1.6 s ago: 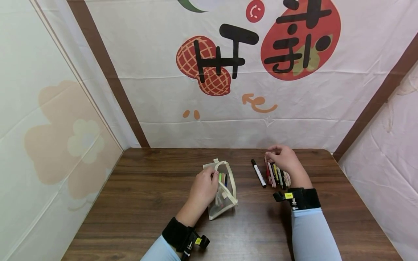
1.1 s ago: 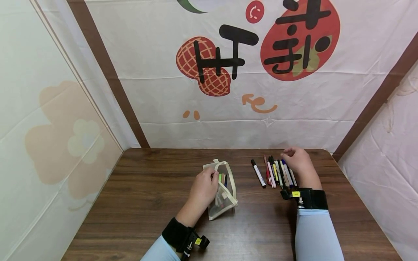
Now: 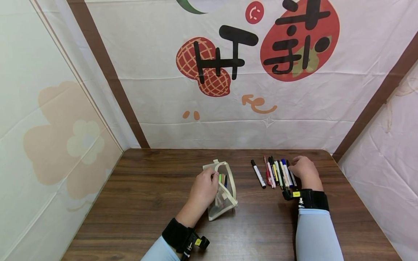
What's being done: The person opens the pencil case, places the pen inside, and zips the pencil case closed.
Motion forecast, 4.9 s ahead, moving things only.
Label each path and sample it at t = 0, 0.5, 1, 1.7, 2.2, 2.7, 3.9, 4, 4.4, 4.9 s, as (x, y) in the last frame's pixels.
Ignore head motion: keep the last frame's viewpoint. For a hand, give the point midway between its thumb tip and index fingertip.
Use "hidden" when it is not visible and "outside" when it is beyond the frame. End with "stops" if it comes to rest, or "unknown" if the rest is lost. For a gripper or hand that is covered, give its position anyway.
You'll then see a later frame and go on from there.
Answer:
slim white pen with black cap: (291, 173) (291, 173) (292, 176) (294, 173) (280, 164) (253, 164) (221, 182) (220, 183) hidden hidden
right hand: (284, 164) (281, 165) (281, 165) (284, 160) (274, 151) (249, 151) (215, 172) (214, 172) (213, 175) (229, 162)

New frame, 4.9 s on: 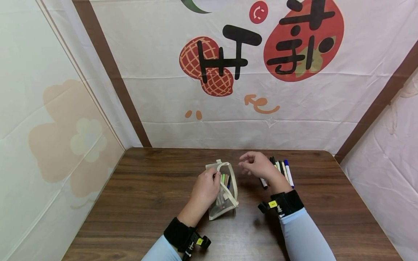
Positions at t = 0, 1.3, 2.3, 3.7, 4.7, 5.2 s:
white marker with blue cap: (289, 174) (289, 174) (292, 177) (238, 170) (222, 187) (222, 187)
right hand: (231, 162) (284, 161) (281, 165) (232, 158) (218, 171) (241, 158)

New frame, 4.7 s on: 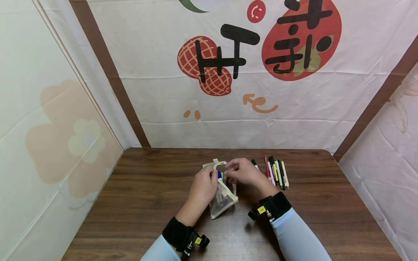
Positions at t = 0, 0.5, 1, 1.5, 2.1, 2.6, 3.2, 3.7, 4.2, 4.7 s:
cream pen: (285, 174) (285, 174) (285, 174) (285, 174) (285, 175) (286, 175) (279, 168) (253, 166) (233, 171) (224, 180)
right hand: (217, 171) (240, 157) (263, 155) (275, 161) (273, 163) (272, 164) (270, 153) (248, 152) (229, 157) (219, 167)

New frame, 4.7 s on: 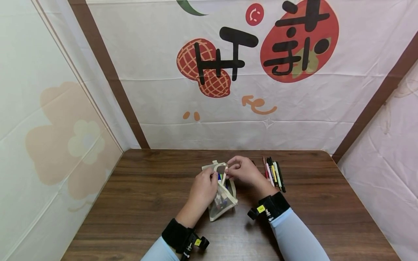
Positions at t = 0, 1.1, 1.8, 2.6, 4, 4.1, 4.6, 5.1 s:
thin black pen: (281, 176) (281, 176) (281, 176) (282, 179) (265, 167) (262, 165) (235, 168) (225, 177)
right hand: (218, 168) (244, 156) (266, 159) (269, 164) (258, 152) (254, 151) (233, 154) (218, 165)

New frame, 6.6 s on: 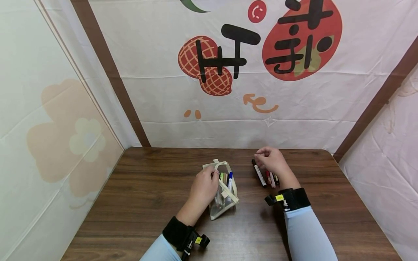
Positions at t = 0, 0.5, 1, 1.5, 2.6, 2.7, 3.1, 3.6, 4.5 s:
pale green pen: (279, 174) (279, 174) (279, 174) (280, 174) (279, 171) (276, 169) (259, 165) (239, 168) (227, 183)
right hand: (247, 154) (264, 156) (268, 161) (269, 162) (271, 156) (269, 155) (254, 150) (234, 154) (219, 169)

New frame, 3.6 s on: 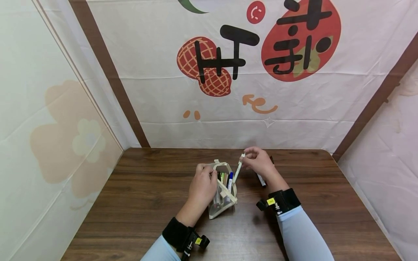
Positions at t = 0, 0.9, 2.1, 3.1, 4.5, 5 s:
pale green pen: (238, 169) (226, 183) hidden hidden hidden hidden
yellow and black pen: (274, 172) (274, 172) (274, 172) (274, 174) (247, 168) (231, 175)
right hand: (233, 155) (218, 170) (264, 159) (263, 163) (240, 153) (224, 162)

